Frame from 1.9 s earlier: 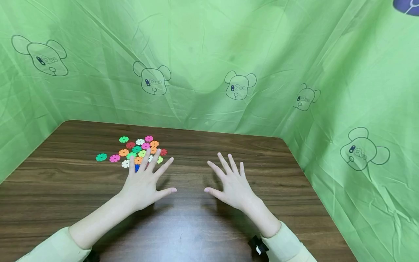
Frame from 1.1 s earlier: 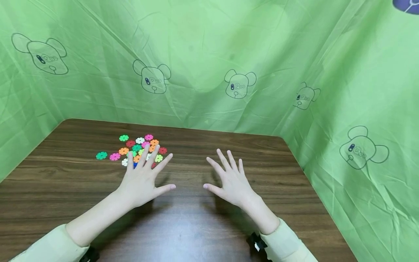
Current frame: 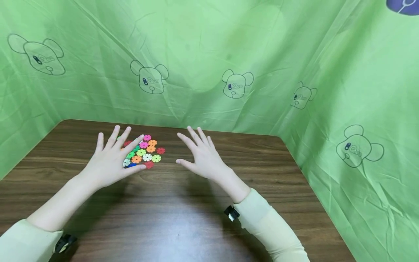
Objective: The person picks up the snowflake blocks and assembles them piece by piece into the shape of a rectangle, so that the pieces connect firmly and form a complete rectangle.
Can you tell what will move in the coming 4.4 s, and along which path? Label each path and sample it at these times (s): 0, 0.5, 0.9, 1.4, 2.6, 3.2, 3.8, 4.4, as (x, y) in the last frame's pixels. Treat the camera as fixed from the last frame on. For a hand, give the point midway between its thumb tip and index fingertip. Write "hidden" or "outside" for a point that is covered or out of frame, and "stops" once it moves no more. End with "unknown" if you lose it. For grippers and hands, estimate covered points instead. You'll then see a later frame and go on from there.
pink snowflake block: (112, 157) (112, 157) (112, 157) (112, 157) (113, 157) (121, 151) (141, 147) (165, 150)
yellow-green snowflake block: (156, 158) (156, 158) (156, 158) (156, 158) (161, 160) (176, 157) (197, 153) (207, 154)
left hand: (141, 152) (126, 148) (118, 150) (112, 153) (111, 157) (120, 152) (138, 149) (164, 152)
right hand: (175, 147) (162, 146) (156, 154) (153, 159) (157, 161) (173, 155) (194, 152) (204, 154)

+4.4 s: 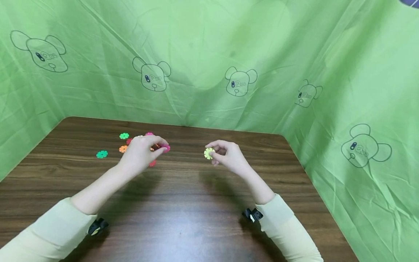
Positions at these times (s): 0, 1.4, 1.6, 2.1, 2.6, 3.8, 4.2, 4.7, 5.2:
pink snowflake block: (166, 148) (195, 158) (196, 159) (198, 164) (200, 163) (211, 156) (209, 157) stops
yellow-green snowflake block: (209, 153) (205, 161) (206, 162) (205, 166) (209, 162) (218, 161) (216, 162) stops
red snowflake block: (153, 164) (153, 164) (153, 164) (153, 164) (153, 164) (153, 164) (153, 164) (151, 163) (161, 152)
left hand: (165, 150) (198, 160) (199, 161) (199, 164) (200, 163) (149, 159) (149, 164) (149, 164) (159, 152)
right hand: (206, 152) (205, 159) (206, 160) (203, 163) (206, 159) (212, 159) (209, 158) stops

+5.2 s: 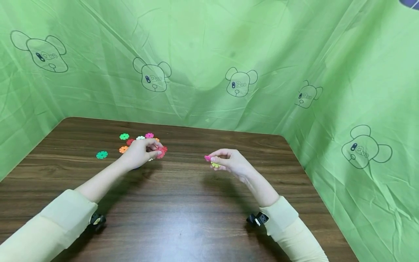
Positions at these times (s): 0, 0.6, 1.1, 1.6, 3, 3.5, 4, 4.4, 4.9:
pink snowflake block: (208, 158) (202, 156) (198, 157) (196, 159) (201, 158) (207, 155) (213, 152) stops
yellow-green snowflake block: (215, 164) (209, 163) (206, 164) (204, 167) (211, 158) (218, 153) (224, 151) stops
red snowflake block: (161, 153) (173, 154) (182, 156) (187, 160) (194, 159) (201, 156) (207, 154) stops
left hand: (159, 152) (172, 151) (181, 154) (186, 157) (180, 154) (152, 147) (135, 153) (137, 155) (136, 159)
right hand: (208, 159) (202, 158) (198, 160) (195, 163) (201, 161) (207, 156) (212, 152) stops

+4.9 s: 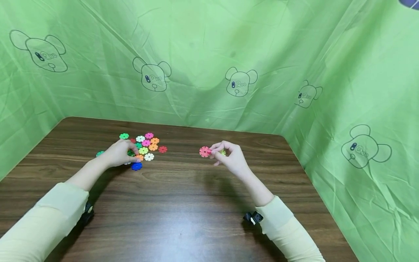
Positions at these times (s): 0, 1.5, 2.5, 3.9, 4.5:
yellow-green snowflake block: (223, 152) (221, 153) (214, 154) (216, 156) (220, 158)
red snowflake block: (205, 152) (204, 153) (196, 154) (198, 156) (203, 155)
orange snowflake block: (139, 158) (157, 145) (183, 150) (190, 153) (196, 152)
left hand: (136, 158) (152, 144) (179, 150) (186, 154) (177, 151)
right hand: (212, 153) (204, 154) (196, 155) (195, 157) (201, 156)

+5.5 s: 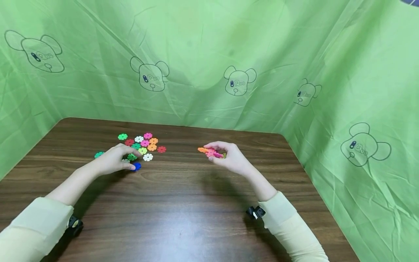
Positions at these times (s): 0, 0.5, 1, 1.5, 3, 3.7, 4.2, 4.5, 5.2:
yellow-green snowflake block: (225, 155) (223, 158) (222, 162) (221, 166) (215, 166) (213, 168) (212, 171) (214, 171) hidden
red snowflake block: (210, 153) (210, 152) (211, 151) (209, 156) (203, 158) (201, 159) (199, 162) (201, 164) (212, 161)
orange snowflake block: (203, 150) (203, 148) (203, 150) (202, 150) (196, 150) (193, 153) (193, 157) (195, 156) (205, 155)
blue snowflake block: (136, 167) (136, 167) (136, 167) (138, 164) (179, 145) (186, 150) (186, 153) (187, 153) (197, 152)
left hand: (135, 161) (132, 167) (133, 169) (135, 162) (178, 142) (185, 147) (186, 151) (183, 148) (154, 152)
right hand: (205, 153) (203, 153) (202, 153) (202, 152) (196, 152) (193, 155) (192, 157) (194, 154) (203, 151)

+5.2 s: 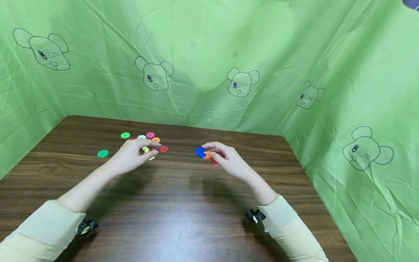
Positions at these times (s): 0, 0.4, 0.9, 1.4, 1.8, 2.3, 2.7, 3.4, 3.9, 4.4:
white snowflake block: (126, 162) (126, 162) (126, 162) (126, 162) (128, 160) (138, 149) (153, 146) (179, 147) (186, 151) (189, 152)
left hand: (156, 151) (136, 153) (123, 161) (123, 163) (124, 159) (134, 149) (149, 145) (174, 147) (181, 150) (185, 151)
right hand: (205, 151) (207, 153) (206, 153) (202, 156) (202, 157) (202, 156) (201, 156) (194, 155) stops

